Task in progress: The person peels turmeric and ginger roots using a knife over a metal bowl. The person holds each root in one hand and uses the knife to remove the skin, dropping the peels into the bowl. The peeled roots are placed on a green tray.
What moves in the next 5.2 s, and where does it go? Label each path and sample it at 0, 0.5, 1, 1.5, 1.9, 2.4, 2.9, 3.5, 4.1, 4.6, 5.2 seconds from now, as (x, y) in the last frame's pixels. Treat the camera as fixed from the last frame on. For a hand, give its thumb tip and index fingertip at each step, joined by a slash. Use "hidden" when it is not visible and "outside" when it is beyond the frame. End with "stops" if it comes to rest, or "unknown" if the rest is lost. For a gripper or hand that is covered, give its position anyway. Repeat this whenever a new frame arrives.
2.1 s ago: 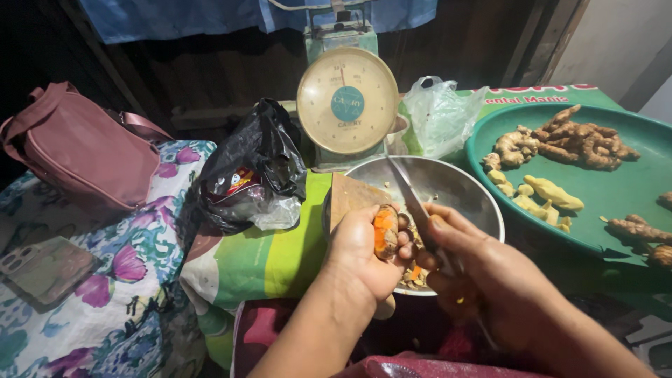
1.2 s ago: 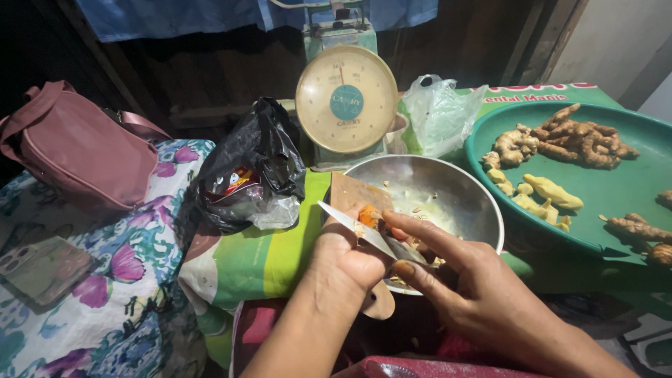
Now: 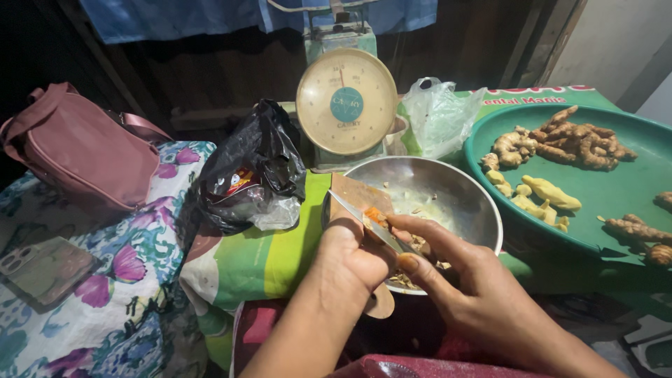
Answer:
kitchen knife: (399, 246) (386, 236) (401, 241) (398, 241) (393, 237) (397, 223) (439, 234) (444, 216) (428, 228) (402, 246) (399, 232)
orange turmeric root: (373, 219) (376, 219) (373, 221) (377, 221) (381, 223) (390, 233) (379, 232) (362, 231) (376, 227) (381, 229) (388, 235)
left hand: (367, 212)/(380, 203) (383, 204)/(397, 201) (364, 189)/(376, 195) (372, 196)/(383, 202) (374, 203)/(381, 209) (377, 201)/(392, 205) (376, 198)/(387, 207) (351, 202)/(359, 208) (366, 205)/(384, 214) (374, 219)/(389, 211) (380, 222)/(387, 217)
right hand: (403, 265)/(392, 225) (395, 252)/(392, 234) (416, 255)/(398, 220) (413, 260)/(398, 230) (400, 249)/(393, 231) (404, 234)/(398, 228) (445, 213)/(428, 225) (439, 214)/(431, 212) (437, 233)/(421, 220) (416, 262)/(405, 233) (408, 248)/(397, 227)

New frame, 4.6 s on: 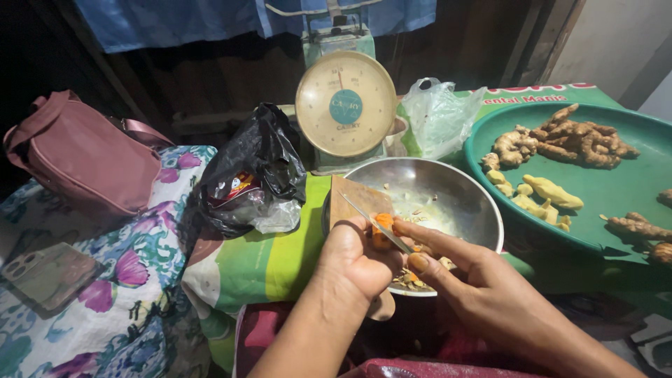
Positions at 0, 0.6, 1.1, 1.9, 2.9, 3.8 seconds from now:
kitchen knife: (403, 247) (400, 233) (450, 228) (441, 226) (394, 251) (401, 247)
orange turmeric root: (382, 230) (389, 236) (382, 235) (390, 240) (367, 216) (372, 207)
left hand: (375, 219)/(391, 211) (381, 223)/(388, 217) (371, 205)/(391, 217) (381, 215)/(399, 215) (358, 199)/(372, 198) (360, 190)/(372, 195)
right hand: (418, 263)/(407, 234) (409, 249)/(398, 228) (455, 217)/(436, 217) (427, 238)/(435, 217) (404, 266)/(384, 226) (404, 267)/(394, 227)

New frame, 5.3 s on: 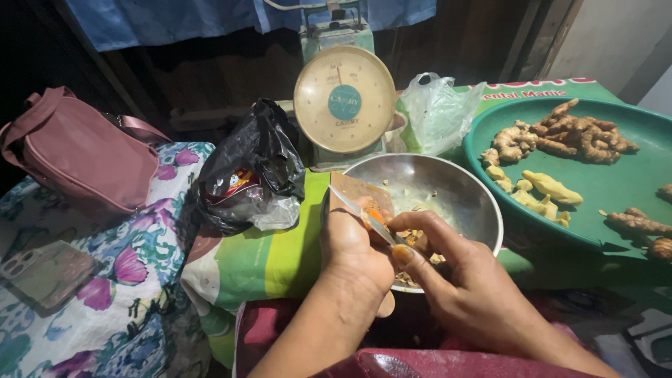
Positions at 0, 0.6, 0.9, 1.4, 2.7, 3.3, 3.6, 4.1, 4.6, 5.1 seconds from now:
kitchen knife: (388, 238) (393, 235) (402, 230) (401, 223) (432, 225) (436, 212) (419, 222) (396, 232) (390, 222) (394, 216)
orange turmeric root: (373, 218) (374, 214) (383, 224) (390, 228) (375, 227) (383, 226) (371, 230) (375, 230) (379, 236) (381, 232)
left hand: (359, 196)/(371, 198) (366, 193)/(377, 195) (375, 193)/(380, 194) (380, 196)/(384, 196) (364, 195)/(376, 202) (380, 222)/(383, 199) (366, 211)/(376, 211) (365, 215)/(377, 208) (376, 216)/(388, 206) (375, 210)/(384, 197)
right hand: (400, 256)/(397, 233) (407, 258)/(391, 232) (415, 251)/(397, 226) (403, 234)/(393, 221) (427, 204)/(419, 207) (427, 207)/(415, 182) (415, 221)/(403, 204) (397, 242)/(388, 219) (394, 235)/(388, 221) (398, 227)/(387, 214)

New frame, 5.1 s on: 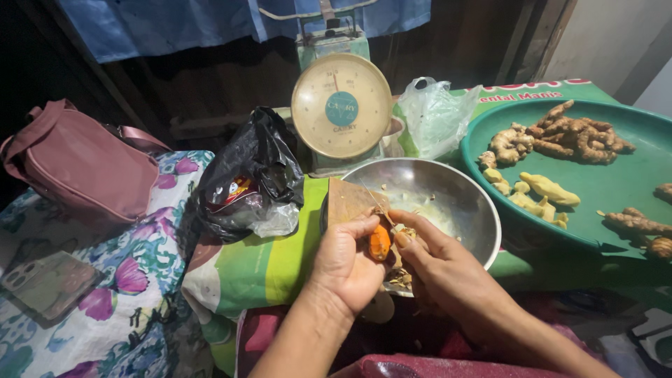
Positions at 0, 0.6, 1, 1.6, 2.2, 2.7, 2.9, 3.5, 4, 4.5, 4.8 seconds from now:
kitchen knife: (392, 225) (398, 225) (398, 212) (434, 232) (446, 240) (433, 235) (409, 232) (390, 252) (391, 253) (394, 232) (395, 248)
orange turmeric root: (379, 240) (383, 246) (390, 245) (398, 246) (379, 223) (388, 218) (383, 234) (364, 225) (371, 224) (385, 240) (378, 226)
left hand: (373, 218)/(382, 205) (385, 217)/(391, 208) (393, 219)/(404, 211) (396, 224)/(406, 226) (377, 222)/(367, 214) (384, 211)/(385, 216) (368, 211)/(380, 215) (356, 210)/(363, 216) (363, 212)/(368, 216) (374, 221)/(378, 222) (368, 211)/(367, 222)
right hand: (395, 236)/(384, 222) (399, 234)/(388, 223) (404, 222)/(391, 219) (432, 212)/(423, 234) (440, 219)/(426, 238) (409, 237)/(411, 254) (408, 235)/(404, 267) (402, 266)/(385, 247) (401, 276)/(384, 236) (401, 245)/(395, 229) (407, 263)/(393, 236)

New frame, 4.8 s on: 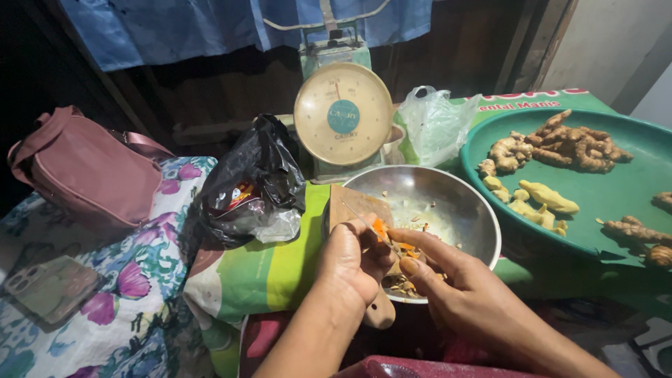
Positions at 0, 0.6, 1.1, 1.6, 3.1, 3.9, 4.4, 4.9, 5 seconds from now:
kitchen knife: (395, 252) (395, 244) (412, 240) (406, 245) (401, 236) (435, 243) (406, 244) (405, 242) (403, 237)
orange turmeric root: (378, 231) (383, 235) (395, 240) (382, 231) (391, 243) (396, 237) (391, 237) (391, 239) (395, 242)
left hand: (368, 216)/(368, 227) (376, 220)/(377, 223) (384, 222)/(388, 220) (373, 217)/(382, 222) (380, 223)/(386, 224) (378, 224)/(391, 222) (378, 229)/(383, 209) (379, 237)/(377, 205) (382, 237)/(381, 210)
right hand: (406, 266)/(393, 240) (400, 258)/(392, 238) (419, 239)/(411, 239) (420, 258)/(400, 239) (406, 248)/(394, 229) (433, 229)/(415, 231) (416, 255)/(405, 231) stops

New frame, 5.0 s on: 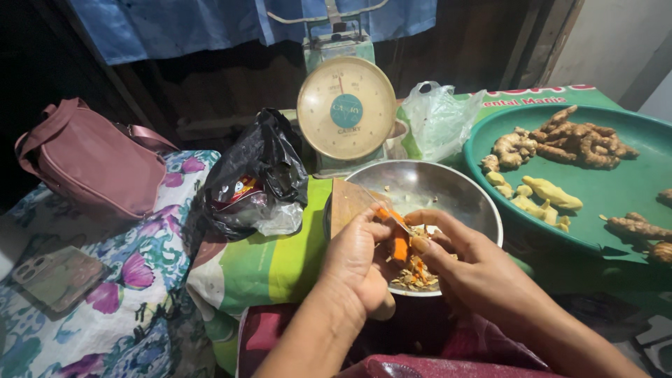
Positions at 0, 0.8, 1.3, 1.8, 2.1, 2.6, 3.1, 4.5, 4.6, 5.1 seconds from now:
kitchen knife: (406, 230) (410, 236) (417, 227) (449, 223) (442, 225) (393, 261) (402, 242) (410, 221) (427, 230) (460, 239)
orange turmeric root: (398, 235) (392, 235) (405, 244) (383, 239) (378, 236) (366, 233) (379, 226) (393, 224) (397, 225) (391, 225)
left hand: (385, 230)/(384, 204) (380, 220)/(389, 216) (396, 223)/(409, 215) (381, 221)/(416, 219) (373, 220)/(401, 217) (353, 218)/(378, 211) (373, 214)/(384, 213) (391, 229)/(399, 220) (396, 212)/(400, 205) (384, 230)/(396, 212)
right hand: (418, 246)/(409, 229) (422, 249)/(412, 233) (423, 233)/(414, 226) (454, 220)/(433, 236) (446, 222)/(428, 210) (391, 273)/(375, 228) (404, 253)/(393, 211) (413, 228)/(407, 232) (427, 220)/(410, 221) (477, 224)/(449, 239)

